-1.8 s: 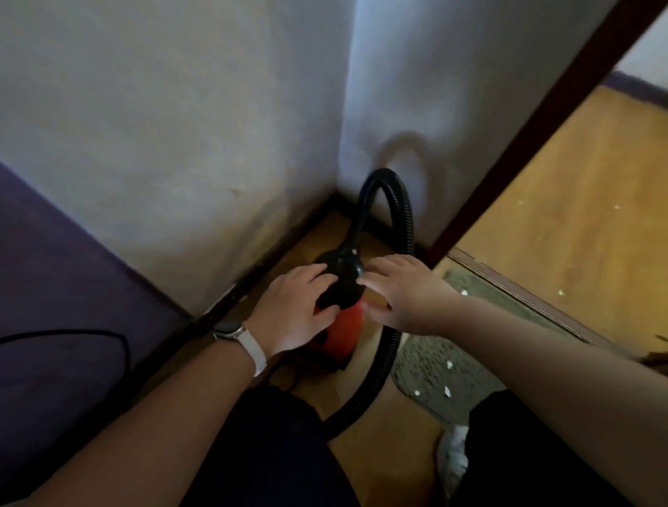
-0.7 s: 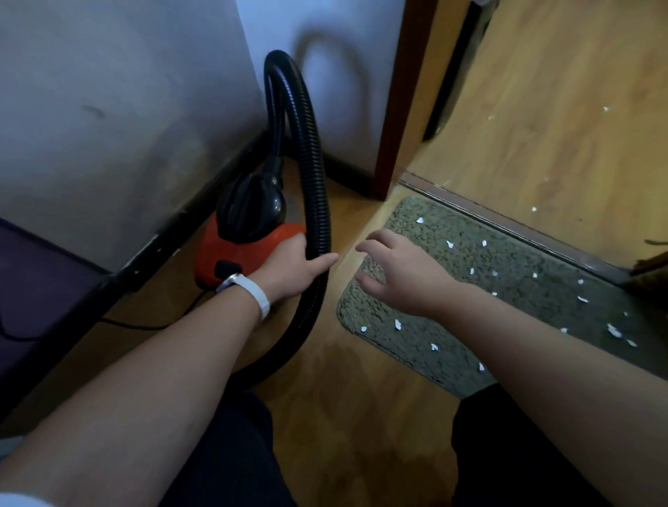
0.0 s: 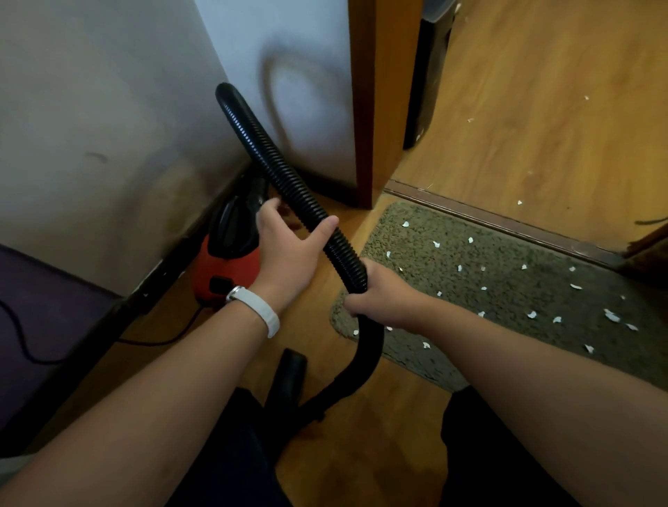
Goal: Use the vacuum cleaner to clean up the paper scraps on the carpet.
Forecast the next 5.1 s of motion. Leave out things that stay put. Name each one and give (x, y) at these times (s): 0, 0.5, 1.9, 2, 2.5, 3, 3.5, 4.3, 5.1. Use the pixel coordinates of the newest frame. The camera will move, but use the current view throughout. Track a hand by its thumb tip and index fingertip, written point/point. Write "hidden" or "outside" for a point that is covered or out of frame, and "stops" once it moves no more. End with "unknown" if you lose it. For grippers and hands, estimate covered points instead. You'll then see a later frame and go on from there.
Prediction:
black vacuum hose with floor nozzle: (365, 355) (456, 367) outside outside outside outside (564, 215) (528, 248) (544, 216)
red and black vacuum canister: (232, 251) (232, 251) (232, 251) (232, 251) (232, 251) (232, 251) (232, 251) (267, 239) (263, 259)
left hand: (333, 219)/(289, 200) (395, 242)/(389, 219) (545, 277)/(524, 250) (550, 276)/(529, 252) (581, 283)/(552, 267) (562, 346)/(548, 326) (453, 307)/(451, 284) (481, 378)/(469, 336) (473, 188)/(449, 155)
right hand: (347, 305)/(352, 286) (396, 284)/(402, 266) (560, 296)/(565, 272) (569, 297)/(572, 273) (624, 247)/(595, 271) (591, 283)/(610, 280) (624, 289)/(617, 244) (597, 296)/(601, 272) (620, 282)/(631, 247)

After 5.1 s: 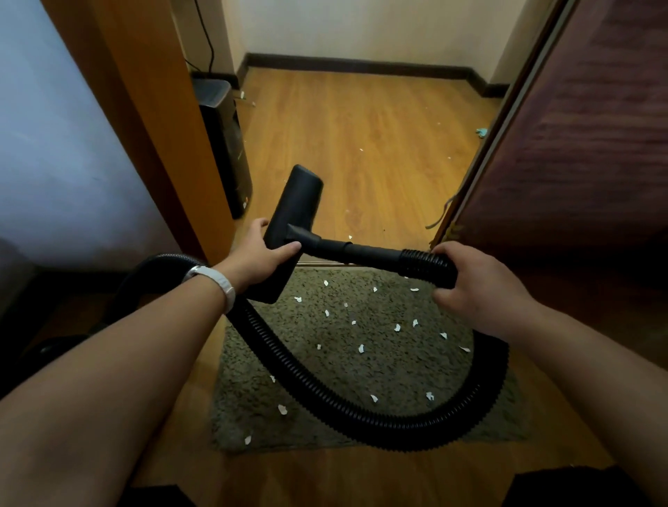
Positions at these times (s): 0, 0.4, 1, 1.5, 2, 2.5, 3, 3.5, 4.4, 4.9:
black vacuum hose with floor nozzle: (360, 254) (369, 271) (369, 260) (313, 263) (183, 297) (168, 319) (158, 324) (196, 320) (338, 232) (374, 233)
left hand: (300, 244)/(268, 220) (315, 251)/(293, 248) (323, 250)/(303, 245) (201, 315)/(193, 271) outside/(4, 379) outside/(20, 413) outside/(1, 438) (24, 485)/(18, 422) (371, 395)/(371, 346) (424, 397)/(422, 381)
right hand: (433, 288)/(426, 257) (399, 316)/(410, 304) (397, 308)/(407, 294) (353, 306)/(353, 283) (240, 333)/(244, 319) (219, 353)/(222, 336) (211, 360)/(215, 345) (247, 356)/(252, 339) (362, 275)/(370, 265) (391, 273)/(399, 265)

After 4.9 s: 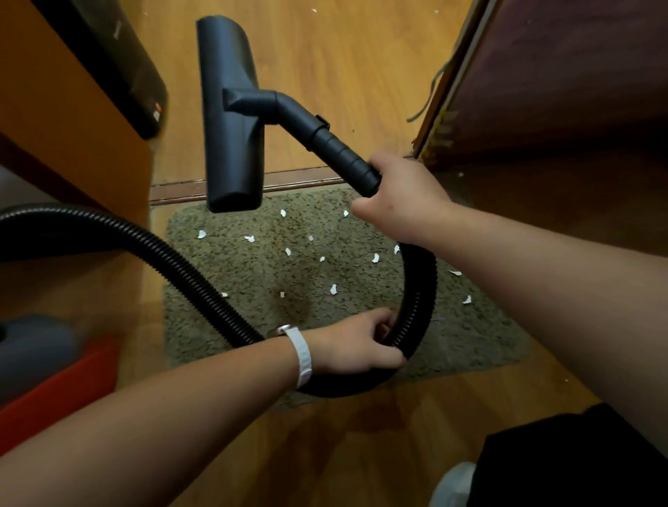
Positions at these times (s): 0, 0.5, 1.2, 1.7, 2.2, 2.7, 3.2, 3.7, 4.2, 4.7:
black vacuum hose with floor nozzle: (322, 140) (334, 165) (275, 245) (226, 279) (247, 265) (239, 281) (239, 283) (245, 271) (232, 284) (273, 267)
left hand: (407, 362)/(405, 338) (277, 351)/(264, 324) (202, 408)/(193, 362) (149, 422)/(146, 374) (166, 399)/(144, 362) (167, 404)/(147, 363) (172, 403)/(151, 361) (174, 400)/(149, 360) (170, 403)/(147, 364) (205, 374)/(179, 341)
right hand: (354, 202)/(365, 187) (374, 214)/(374, 197) (323, 282)/(329, 267) (268, 306)/(277, 296) (282, 291)/(292, 282) (276, 304)/(285, 296) (278, 304)/(284, 298) (284, 294)/(292, 287) (271, 304)/(278, 298) (312, 291)/(318, 284)

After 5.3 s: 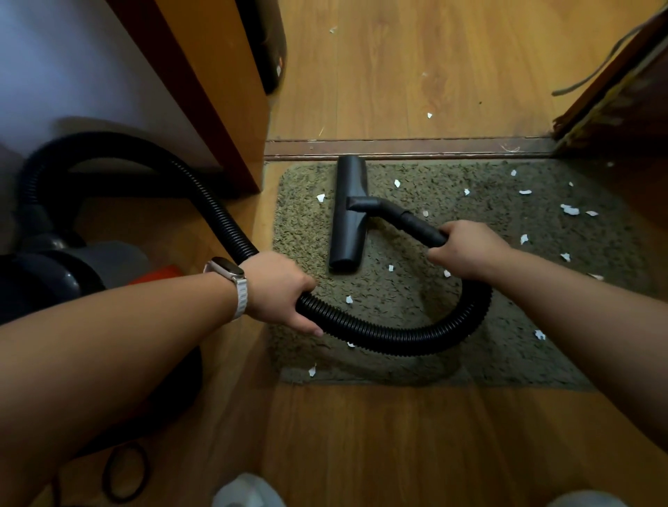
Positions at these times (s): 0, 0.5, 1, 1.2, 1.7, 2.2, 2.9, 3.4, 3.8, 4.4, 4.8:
black vacuum hose with floor nozzle: (402, 220) (386, 195) (358, 208) (390, 207) (364, 231) (412, 241) (392, 281) (426, 241) (377, 268) (361, 293) (334, 291)
left hand: (323, 332)/(296, 295) (307, 323)/(278, 287) (293, 332)/(265, 295) (310, 325)/(282, 289) (304, 342)/(277, 301) (331, 337)/(301, 297) (339, 352)/(314, 305) (343, 345)/(313, 304) (320, 372)/(299, 331) (297, 398)/(281, 356) (284, 402)/(267, 360)
right hand: (430, 252)/(435, 248) (409, 227)/(417, 222) (384, 237)/(391, 233) (416, 240)/(422, 236) (400, 260)/(404, 254) (444, 272)/(451, 266) (439, 301)/(441, 294) (456, 273)/(466, 266) (424, 288)/(426, 282) (413, 312)/(413, 301) (385, 308)/(385, 288)

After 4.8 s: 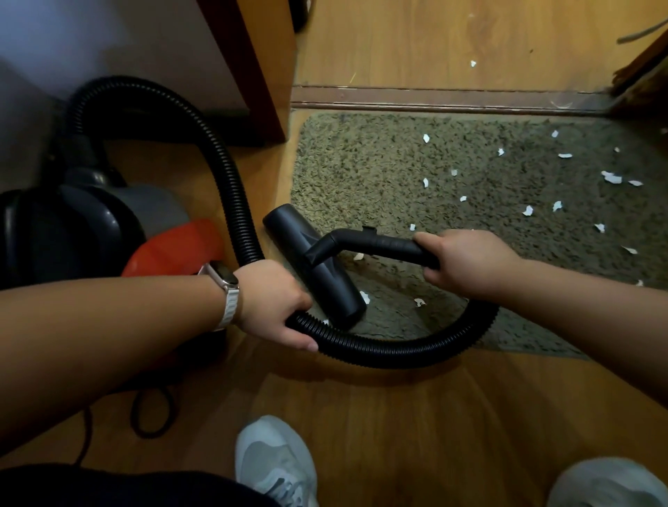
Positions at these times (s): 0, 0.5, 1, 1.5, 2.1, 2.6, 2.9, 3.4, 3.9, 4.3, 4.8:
black vacuum hose with floor nozzle: (367, 244) (354, 286) (388, 274) (403, 263) (369, 289) (397, 256) (372, 297) (393, 269) (402, 269) (426, 246) (425, 249)
left hand: (316, 348)/(295, 309) (306, 373)/(286, 328) (322, 368)/(302, 325) (329, 367)/(304, 325) (313, 377)/(295, 330) (313, 386)/(296, 338) (310, 388)/(296, 337) (323, 380)/(307, 330) (338, 366)/(314, 322) (349, 357)/(322, 315) (348, 359)/(325, 314)
right hand: (419, 264)/(419, 244) (410, 297)/(402, 280) (444, 295)/(442, 284) (454, 288)/(455, 281) (426, 306)/(418, 293) (449, 284)/(448, 271) (429, 312)/(420, 298) (447, 290)/(445, 279) (458, 286)/(445, 269) (481, 269)/(479, 260) (476, 275)/(479, 266)

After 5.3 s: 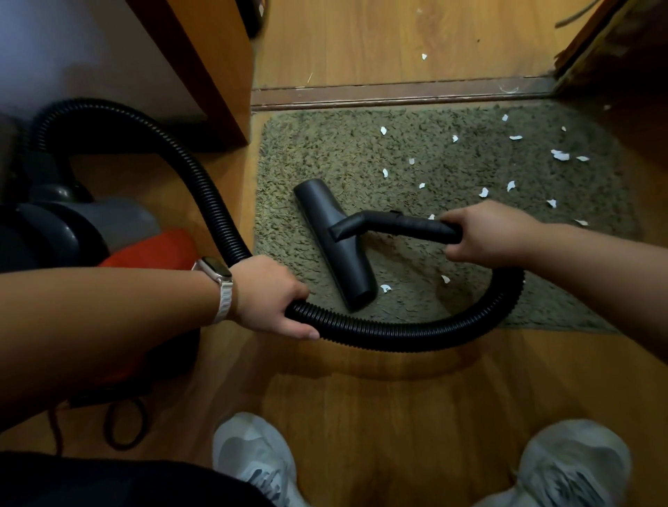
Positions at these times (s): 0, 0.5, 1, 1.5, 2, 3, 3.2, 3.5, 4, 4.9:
black vacuum hose with floor nozzle: (395, 224) (393, 208) (393, 193) (425, 182) (444, 180) (474, 156) (451, 170) (461, 152) (464, 151) (421, 126)
left hand: (313, 338)/(292, 303) (319, 331)/(293, 296) (321, 318)/(293, 288) (360, 282)/(325, 255) (384, 288)/(345, 261) (399, 278)/(356, 253) (396, 283)/(354, 256) (395, 280)/(353, 255) (398, 272)/(356, 246) (383, 268)/(341, 250)
right hand: (445, 246)/(448, 235) (441, 235)/(441, 224) (437, 222)/(442, 213) (471, 199)/(475, 190) (490, 205)/(497, 196) (504, 186)/(510, 178) (489, 194)/(493, 187) (496, 182)/(500, 175) (497, 181)/(501, 175) (450, 156)/(456, 152)

